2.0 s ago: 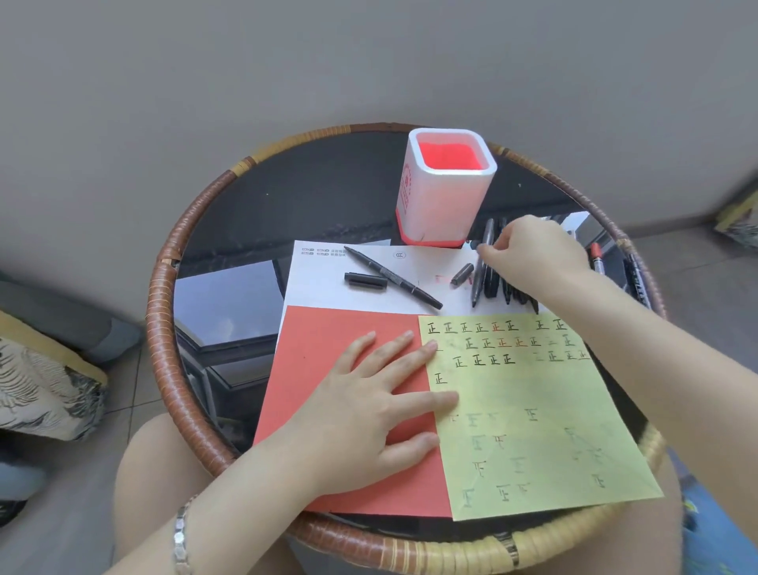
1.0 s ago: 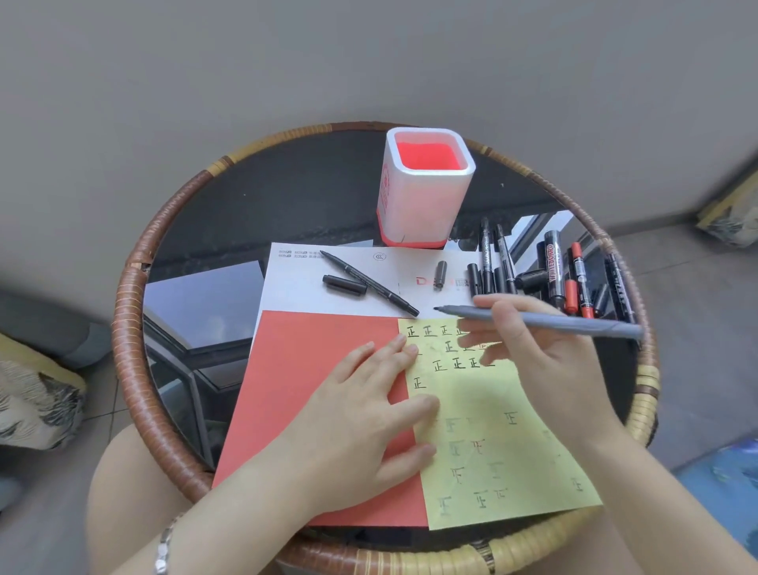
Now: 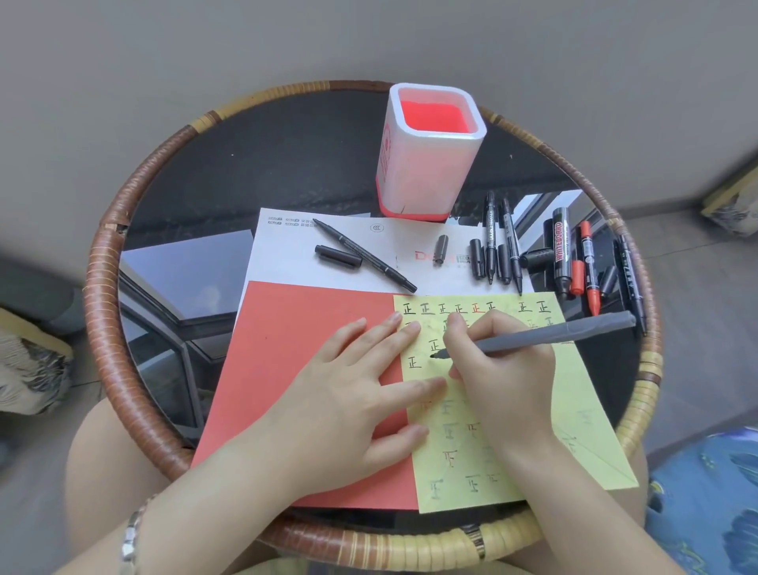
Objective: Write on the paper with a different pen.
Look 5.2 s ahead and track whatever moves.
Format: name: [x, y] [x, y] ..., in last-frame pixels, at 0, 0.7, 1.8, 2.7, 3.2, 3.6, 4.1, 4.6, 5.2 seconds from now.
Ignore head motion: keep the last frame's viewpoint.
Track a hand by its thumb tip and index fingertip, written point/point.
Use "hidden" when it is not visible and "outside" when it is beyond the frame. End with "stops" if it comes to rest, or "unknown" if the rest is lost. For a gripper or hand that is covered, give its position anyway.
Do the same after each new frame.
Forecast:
slim gray pen: [534, 337] [533, 333] [531, 333] [537, 292] [456, 254] stops
black double-ended marker: [490, 237] [490, 237] [490, 237] [490, 237] [490, 237] [486, 234] [543, 254] [559, 345] [550, 337]
right hand: [451, 316]/[457, 356] [454, 315]/[460, 354] [449, 324]/[458, 362] [498, 263]/[497, 252] [495, 232]/[468, 220] [477, 219]/[478, 211] [518, 274]/[533, 250] [473, 303]/[463, 310] [470, 314]/[480, 355]

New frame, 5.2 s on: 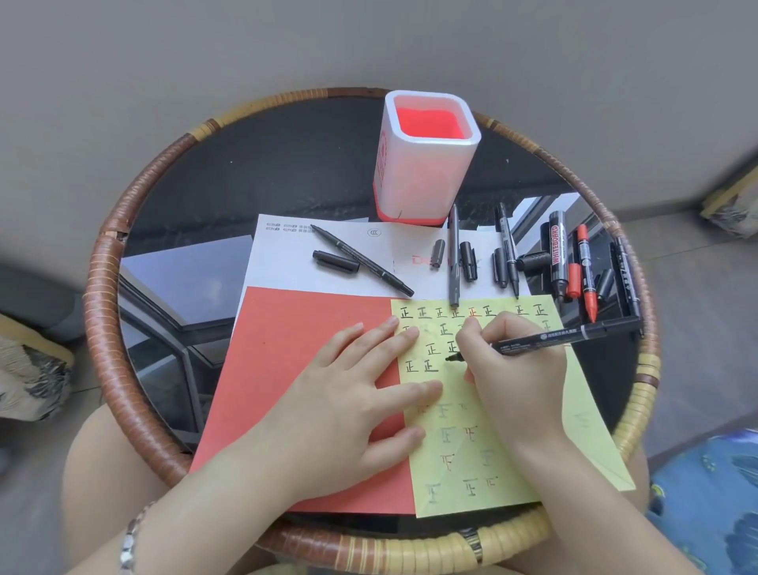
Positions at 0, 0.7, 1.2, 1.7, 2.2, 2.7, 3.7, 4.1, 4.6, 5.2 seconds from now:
black double-ended marker: [546, 340] [541, 340] [544, 339] [543, 338] [552, 336] [571, 356] [482, 265] stops
black twin-tip marker with white lettering: [509, 249] [509, 249] [509, 249] [509, 249] [509, 249] [509, 249] [507, 249] [530, 236] [599, 339] [571, 339]
left hand: [419, 427]/[431, 395] [419, 425]/[430, 395] [420, 427]/[433, 395] [420, 427]/[431, 396] [421, 426]/[433, 395] [435, 416]/[441, 396] [436, 422]/[457, 390] stops
right hand: [468, 318]/[478, 359] [468, 322]/[474, 358] [468, 329]/[477, 362] [461, 326]/[473, 361] [474, 337]/[492, 369] [489, 294]/[503, 317] [511, 230]/[509, 215] [526, 217]/[519, 206] [544, 292]/[513, 298] [496, 313]/[510, 356]

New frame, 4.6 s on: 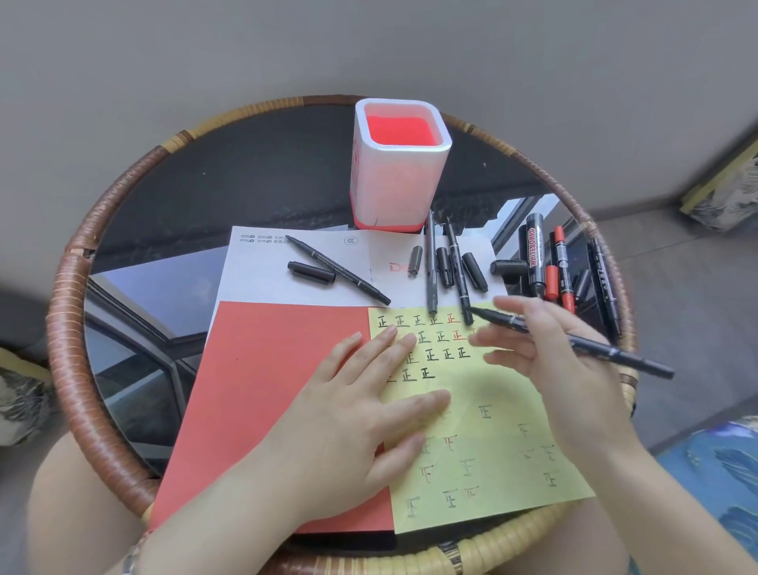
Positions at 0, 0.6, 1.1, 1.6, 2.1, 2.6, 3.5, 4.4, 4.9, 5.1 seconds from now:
black twin-tip marker with white lettering: [572, 343] [548, 342] [536, 345] [538, 343] [539, 343] [537, 343] [524, 342] [483, 268] stops
thick black marker with red label: [537, 256] [537, 256] [537, 256] [537, 256] [537, 256] [537, 256] [537, 256] [534, 257] [563, 237] [604, 301]
left hand: [416, 433]/[438, 401] [417, 433]/[439, 401] [418, 431]/[440, 399] [418, 430]/[439, 399] [418, 430]/[439, 399] [419, 432]/[439, 398] [436, 429]/[444, 395] [433, 430]/[452, 395] stops
right hand: [517, 297]/[486, 303] [473, 319]/[488, 361] [462, 329]/[476, 367] [465, 329]/[480, 365] [466, 333]/[488, 371] [463, 336]/[486, 374] [490, 300]/[478, 284] [528, 237]/[530, 226] [554, 240]/[540, 229] [551, 271]/[583, 299]

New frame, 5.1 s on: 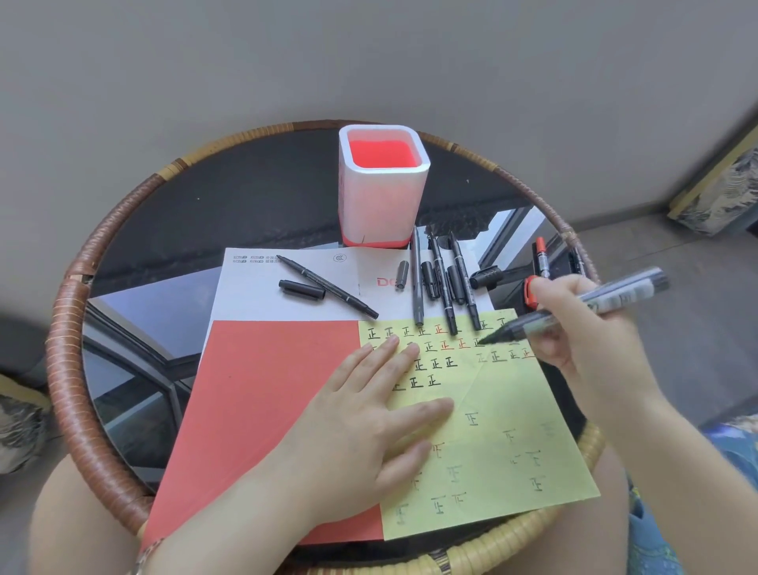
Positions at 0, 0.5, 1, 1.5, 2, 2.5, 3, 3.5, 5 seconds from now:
thick black marker with red label: [574, 308] [545, 351] [531, 353] [532, 352] [529, 351] [536, 354] [571, 351] [537, 276] [515, 284]
red permanent marker: [542, 263] [542, 263] [542, 263] [542, 263] [542, 263] [542, 263] [542, 263] hidden [618, 323]
left hand: [423, 440]/[442, 407] [424, 440]/[443, 406] [424, 438]/[443, 404] [423, 437]/[442, 404] [424, 437]/[442, 404] [424, 438]/[441, 406] [423, 439]/[442, 406] [436, 436]/[442, 411] [440, 434]/[452, 412]
right hand: [526, 282]/[556, 307] [462, 321]/[479, 350] [464, 342]/[476, 370] [466, 342]/[477, 370] [463, 343]/[473, 372] [470, 352]/[486, 380] [486, 319]/[505, 331] [556, 300]/[523, 263] [540, 298]/[544, 324]

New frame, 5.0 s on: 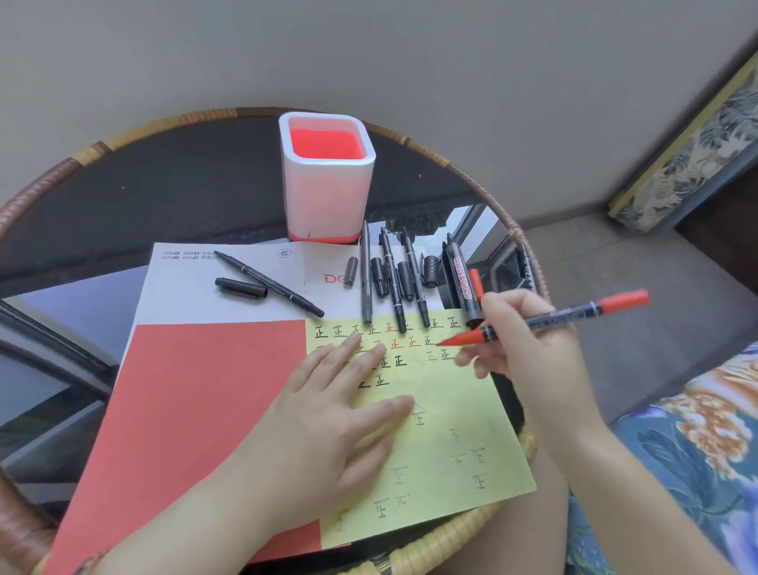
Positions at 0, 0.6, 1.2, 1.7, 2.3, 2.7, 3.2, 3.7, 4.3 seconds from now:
red permanent marker: [545, 320] [485, 348] [481, 348] [482, 348] [479, 350] [480, 349] [507, 362] [527, 283] [495, 287]
right hand: [481, 294]/[485, 320] [422, 334]/[442, 366] [422, 337]/[439, 365] [421, 343]/[439, 366] [418, 342]/[437, 369] [417, 348]/[439, 373] [423, 313]/[438, 330] [544, 293]/[515, 269] [537, 279]/[534, 271]

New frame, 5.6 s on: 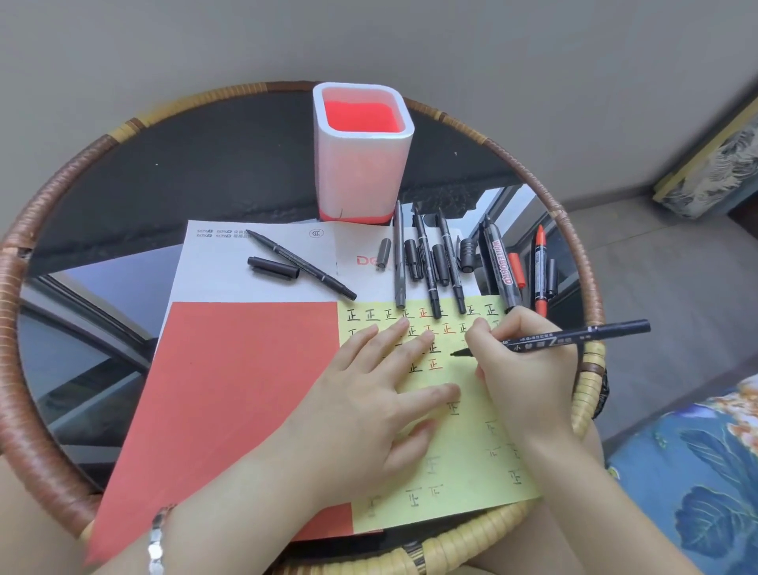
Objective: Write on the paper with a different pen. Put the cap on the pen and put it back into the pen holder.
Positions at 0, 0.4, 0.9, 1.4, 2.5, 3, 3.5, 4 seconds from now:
black twin-tip marker with white lettering: [552, 340] [549, 341] [549, 342] [548, 341] [557, 340] [560, 383] [601, 303] [602, 379]
black marker cap: [552, 277] [552, 277] [552, 277] [552, 277] [552, 277] [552, 277] [550, 282] [514, 309]
left hand: [428, 418]/[444, 395] [429, 419]/[445, 396] [429, 417]/[446, 395] [429, 419]/[444, 397] [429, 419]/[444, 397] [425, 420]/[444, 397] [430, 420]/[450, 398] [439, 366]/[460, 313]
right hand: [472, 319]/[493, 351] [471, 321]/[486, 353] [473, 326]/[487, 356] [472, 333]/[490, 361] [480, 341]/[498, 363] [494, 302]/[475, 313] [536, 309]/[562, 286] [492, 349]/[531, 316]

